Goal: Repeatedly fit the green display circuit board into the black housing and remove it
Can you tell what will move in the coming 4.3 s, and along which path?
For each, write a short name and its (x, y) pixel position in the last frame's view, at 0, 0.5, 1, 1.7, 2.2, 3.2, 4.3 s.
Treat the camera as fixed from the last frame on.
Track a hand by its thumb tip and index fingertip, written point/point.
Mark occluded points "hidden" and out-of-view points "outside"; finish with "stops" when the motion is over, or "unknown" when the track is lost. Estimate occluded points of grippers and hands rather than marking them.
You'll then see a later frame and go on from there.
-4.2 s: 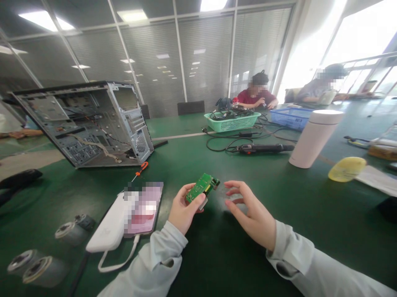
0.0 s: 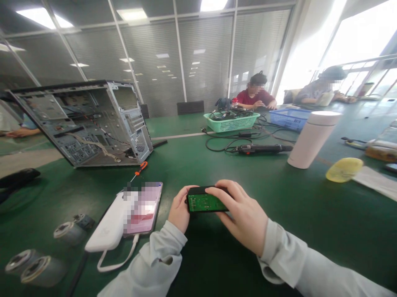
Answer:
green circuit board with display: (207, 202) (212, 194) (214, 193) (216, 192) (220, 194) (209, 194) (189, 187)
black plastic housing: (208, 200) (215, 197) (216, 212) (219, 197) (224, 199) (227, 201) (219, 194)
left hand: (194, 193)/(200, 191) (195, 192)/(200, 183) (191, 185)/(200, 204) (205, 197)/(203, 190) (212, 203)/(206, 199) (202, 195)/(203, 190) (186, 187)/(199, 193)
right hand: (220, 208)/(208, 192) (219, 202)/(217, 185) (219, 195)/(219, 210) (222, 199)/(220, 180) (225, 198)/(225, 179) (220, 204)/(221, 175) (226, 186)/(212, 202)

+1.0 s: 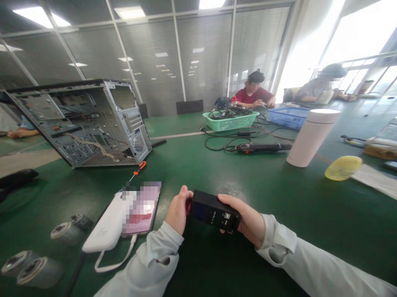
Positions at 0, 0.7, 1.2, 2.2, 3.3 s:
green circuit board with display: (212, 193) (214, 191) (218, 194) (207, 193) (187, 187)
black plastic housing: (214, 212) (217, 197) (222, 199) (225, 200) (217, 194)
left hand: (188, 185)/(199, 204) (203, 197)/(201, 189) (210, 203)/(204, 199) (200, 195)/(201, 190) (184, 186)/(197, 193)
right hand: (217, 195)/(217, 210) (220, 199)/(218, 180) (223, 198)/(223, 178) (219, 204)/(219, 174) (225, 186)/(210, 202)

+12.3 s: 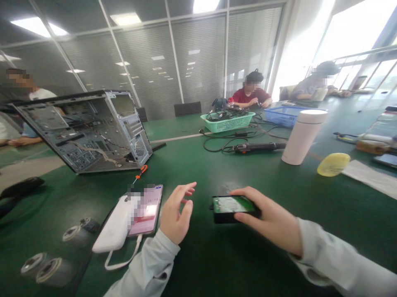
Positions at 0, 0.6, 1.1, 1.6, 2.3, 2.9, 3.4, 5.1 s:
green circuit board with display: (233, 204) (203, 202) (206, 200) (208, 197) (206, 196) (204, 208) (193, 196) (186, 193)
black plastic housing: (233, 212) (206, 213) (208, 216) (209, 201) (208, 206) (217, 213) (213, 216) (310, 194)
left hand: (189, 200)/(196, 186) (188, 197)/(193, 203) (189, 192)/(189, 214) (198, 201)/(195, 194) (192, 198)/(193, 191) (208, 219)/(202, 209) (184, 193)/(194, 199) (183, 198)/(200, 195)
right hand: (238, 212)/(233, 196) (205, 205)/(208, 207) (210, 202)/(202, 224) (210, 205)/(206, 191) (206, 204)/(208, 189) (211, 213)/(211, 200) (209, 209)/(207, 188) (305, 204)/(295, 183)

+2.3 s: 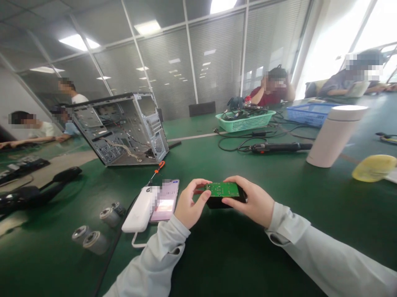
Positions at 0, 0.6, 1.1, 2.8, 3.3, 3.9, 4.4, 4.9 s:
green circuit board with display: (223, 190) (221, 202) (210, 189) (202, 187) (205, 187) (209, 183) (224, 206) (228, 203)
black plastic housing: (225, 200) (235, 207) (230, 209) (341, 196) hidden hidden hidden hidden
left hand: (210, 190)/(210, 184) (225, 212)/(218, 202) (202, 186)/(211, 192) (199, 191)/(216, 189) (200, 191)/(217, 189) (204, 183)/(209, 188) (226, 214)/(228, 200) (222, 204)/(212, 178)
right hand: (223, 198)/(225, 184) (228, 206)/(228, 194) (226, 202)/(224, 183) (335, 206)/(323, 184) unknown

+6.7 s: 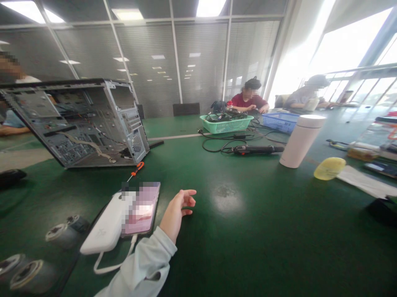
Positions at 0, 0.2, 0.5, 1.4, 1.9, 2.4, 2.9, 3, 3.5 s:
green circuit board with display: hidden hidden hidden (204, 213) hidden hidden hidden (215, 194) (219, 202)
black plastic housing: hidden hidden hidden (206, 217) (217, 205) (218, 209) (219, 202) (217, 205) (221, 205)
left hand: (186, 189)/(195, 193) (186, 189)/(195, 194) (186, 190)/(196, 194) (182, 189)/(191, 190) (204, 202)/(200, 192) (198, 195)/(197, 210) (200, 196)/(202, 192) (201, 198)/(200, 187) (209, 212)/(204, 203)

